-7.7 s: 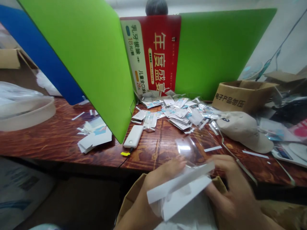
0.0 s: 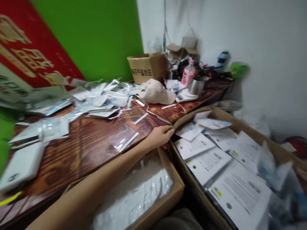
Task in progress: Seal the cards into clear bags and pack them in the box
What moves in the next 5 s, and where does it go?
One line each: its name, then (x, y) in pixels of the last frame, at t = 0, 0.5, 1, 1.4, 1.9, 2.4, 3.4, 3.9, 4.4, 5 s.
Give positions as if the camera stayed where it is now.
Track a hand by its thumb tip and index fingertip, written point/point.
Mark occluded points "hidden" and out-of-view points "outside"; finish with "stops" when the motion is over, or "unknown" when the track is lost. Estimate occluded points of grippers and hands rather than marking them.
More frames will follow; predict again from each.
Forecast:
white card in clear bag: hidden hidden (77, 117) outside (7, 198) outside outside outside outside (77, 210)
left hand: (173, 131)/(173, 132) (57, 218)/(58, 216) (35, 226)/(17, 210) (6, 196)/outside outside outside/(7, 187) outside/(22, 218) outside/(8, 228) outside (60, 220)/(66, 191)

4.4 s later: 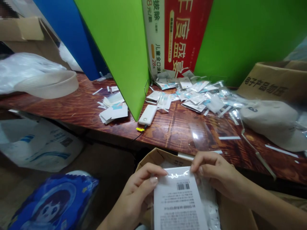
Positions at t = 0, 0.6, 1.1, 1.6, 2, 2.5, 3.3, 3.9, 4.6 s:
white card in clear bag: (177, 201) (197, 194) hidden hidden hidden hidden hidden hidden hidden
white card in clear bag: (165, 101) (165, 101) (165, 101) (174, 110) (187, 140) (193, 158) (198, 187) (186, 180) (204, 224)
white adhesive backing strip: hidden hidden hidden hidden hidden (217, 169) (202, 154) (255, 150) hidden
left hand: (159, 179)/(162, 180) (192, 193)/(172, 156) (177, 120)/(177, 111) (178, 109)/(175, 107) (188, 149)/(183, 120) (181, 153)/(193, 140) (198, 165)/(204, 153) (186, 165)/(186, 163) (192, 184)/(189, 180)
right hand: (195, 175)/(194, 173) (219, 180)/(209, 162) unknown

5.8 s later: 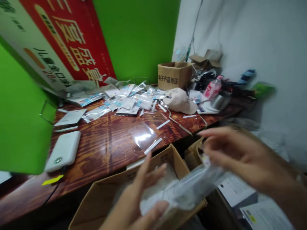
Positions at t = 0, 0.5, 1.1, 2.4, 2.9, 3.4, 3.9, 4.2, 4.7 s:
white card in clear bag: (71, 118) (71, 118) (100, 122) (124, 181) (135, 191) (125, 218) (125, 225) (113, 219) outside
white card in clear bag: hidden (126, 111) (128, 113) (130, 119) stops
white adhesive backing strip: hidden hidden hidden (152, 170) (164, 182) (121, 174) (112, 196) (155, 165) hidden
left hand: (160, 200)/(148, 154) (93, 120)/(90, 116) (102, 121)/(99, 121) (95, 200)/(112, 170) (102, 209)/(122, 178) (112, 213)/(118, 186) (120, 209)/(128, 190) (84, 218)/(97, 203) (94, 213)/(104, 196)
right hand: (207, 151)/(199, 136) (194, 135)/(191, 131) (111, 126)/(107, 116) (147, 178)/(121, 171) (154, 192)/(123, 194) (126, 199)/(109, 204) (108, 199)/(106, 200) (150, 151)/(147, 153) (127, 188)/(124, 186)

